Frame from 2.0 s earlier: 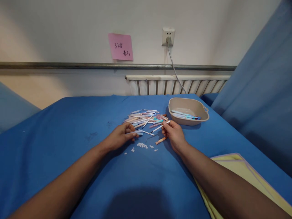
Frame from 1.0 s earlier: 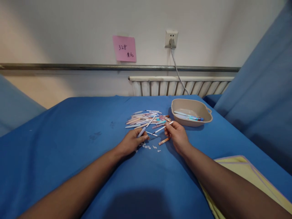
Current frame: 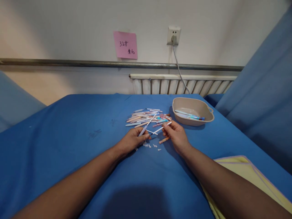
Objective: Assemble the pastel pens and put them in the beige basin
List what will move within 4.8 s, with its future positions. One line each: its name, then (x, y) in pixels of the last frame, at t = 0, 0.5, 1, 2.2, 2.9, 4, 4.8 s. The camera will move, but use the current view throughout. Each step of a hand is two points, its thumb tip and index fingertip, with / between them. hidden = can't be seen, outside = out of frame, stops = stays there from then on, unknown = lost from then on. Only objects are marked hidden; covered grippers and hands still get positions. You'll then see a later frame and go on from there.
gray-blue pen barrel: (142, 131) (143, 132) (146, 130) (151, 137) (148, 132) (147, 133) (149, 139)
white pen refill: (162, 128) (160, 131) (166, 125) (156, 131) (152, 127) (151, 128) (156, 137)
orange upper pen barrel: (164, 140) (164, 140) (164, 140) (164, 140) (164, 140) (163, 140) (162, 135)
left hand: (152, 135)/(150, 139) (153, 137)/(150, 140) (149, 129)/(151, 136) (153, 135)/(157, 142) (150, 134)/(154, 133) (150, 134)/(152, 133) (153, 141)/(158, 139)
right hand: (164, 123)/(164, 128) (158, 130)/(159, 133) (166, 122)/(166, 126) (161, 127)/(160, 127) (167, 124)/(167, 125) (166, 141)/(164, 140) (161, 132)/(161, 136)

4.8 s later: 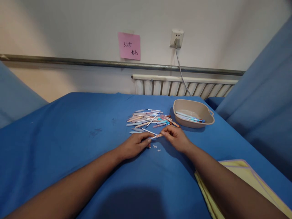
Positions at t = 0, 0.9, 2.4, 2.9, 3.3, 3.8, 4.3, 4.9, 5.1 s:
gray-blue pen barrel: (150, 139) (149, 142) (149, 142) (150, 143) (146, 136) (145, 131) (148, 135) stops
orange upper pen barrel: (162, 135) (162, 138) (161, 139) (161, 140) (156, 133) (153, 127) (155, 130) stops
left hand: (153, 141)/(158, 139) (156, 144)/(157, 143) (156, 144)/(157, 141) (155, 145)/(157, 139) (151, 135)/(155, 136) (150, 131)/(151, 132) (152, 135)/(153, 137) stops
right hand: (161, 133)/(161, 136) (157, 142)/(158, 139) (156, 141)/(158, 140) (156, 140)/(158, 142) (173, 118)/(169, 125) (177, 129)/(177, 131) (170, 133)/(167, 127) (168, 135)/(166, 133) (166, 136)/(166, 134)

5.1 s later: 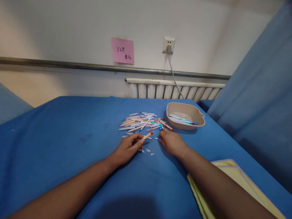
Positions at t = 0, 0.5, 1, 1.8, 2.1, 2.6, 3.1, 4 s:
gray-blue pen barrel: (141, 141) (142, 140) (143, 141) (143, 144) (144, 144) (145, 144) (149, 132) hidden
orange upper pen barrel: (148, 136) (149, 136) (150, 138) (151, 140) (151, 140) (151, 139) (154, 129) (188, 114)
blue pen clicker cap: (158, 139) (157, 133) (157, 135) (157, 137) (158, 136) (159, 134) (161, 124) (196, 114)
left hand: (146, 140)/(147, 142) (145, 141)/(147, 142) (146, 143)/(148, 143) (147, 144)/(147, 149) (149, 144)/(148, 150) (149, 144)/(149, 148) (154, 133)/(154, 135) (184, 115)/(183, 115)
right hand: (160, 140)/(160, 138) (161, 130)/(158, 131) (160, 132)/(155, 131) (156, 132)/(161, 135) (157, 130)/(160, 138) (150, 142)/(153, 135) (148, 149)/(149, 139) (148, 144)/(148, 137)

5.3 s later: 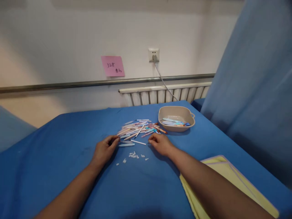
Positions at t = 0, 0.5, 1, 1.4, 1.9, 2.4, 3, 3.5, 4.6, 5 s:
light blue pen barrel: (127, 145) (130, 146) (127, 146) (129, 147) (130, 149) (131, 150) (133, 157) (136, 154) (137, 158) (136, 157)
white pen refill: (139, 142) (139, 142) (144, 137) (143, 142) (144, 141) (140, 146) (139, 154) (138, 151) (138, 154) (137, 155)
left hand: (120, 140)/(120, 139) (129, 150)/(130, 147) (126, 146)/(127, 145) (129, 147)/(132, 146) (130, 149)/(134, 148) (131, 151)/(135, 149) (136, 157)/(140, 157) (135, 154)/(137, 160) (135, 157)/(137, 160) (135, 157)/(137, 159)
right hand: (150, 142)/(148, 142) (145, 148)/(142, 146) (149, 144)/(148, 144) (149, 137)/(151, 142) (150, 136)/(151, 142) (147, 141)/(144, 142) (135, 162)/(135, 147) (139, 149)/(139, 152) (138, 150)/(142, 154) (137, 151)/(141, 157)

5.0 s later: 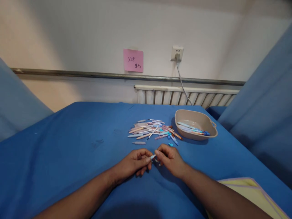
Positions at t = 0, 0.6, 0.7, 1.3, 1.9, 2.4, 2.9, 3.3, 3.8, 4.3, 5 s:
light blue pen barrel: (151, 158) (149, 151) (149, 151) (149, 151) stops
white pen refill: (154, 156) (153, 147) (153, 147) (153, 148) stops
blue upper pen barrel: (174, 141) (174, 141) (174, 141) (174, 141) (174, 141) (174, 141) (167, 144) (166, 145) (165, 142) stops
left hand: (153, 158)/(153, 161) (150, 151)/(150, 153) (150, 152)/(150, 153) (150, 153)/(150, 154) (151, 153)/(151, 154) (151, 153)/(151, 153) (151, 154)/(151, 154) stops
right hand: (156, 152)/(158, 159) (172, 138)/(169, 137) (171, 139)/(168, 137) (169, 142)/(166, 139) (172, 138)/(171, 140) (168, 146)/(169, 146) (168, 148)/(168, 144) (171, 149)/(169, 144) (167, 145)/(167, 145) (165, 143)/(169, 145) (164, 142)/(165, 144)

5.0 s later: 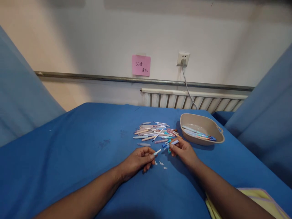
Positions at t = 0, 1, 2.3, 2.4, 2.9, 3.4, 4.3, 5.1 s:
blue upper pen barrel: (173, 144) (170, 145) (166, 151) (166, 150) (163, 160) (167, 148) (174, 143) (168, 146)
left hand: (157, 155)/(156, 157) (158, 157)/(157, 158) (158, 157)/(151, 161) (158, 156)/(151, 161) (158, 156)/(152, 160) (157, 154)/(152, 158) (157, 154)/(152, 160) (159, 159)/(159, 163)
right hand: (169, 144)/(171, 146) (169, 146)/(169, 147) (165, 154)/(163, 151) (166, 153)/(164, 150) (160, 163)/(161, 163) (165, 148)/(165, 149) (175, 138)/(175, 142) (168, 148)/(168, 148)

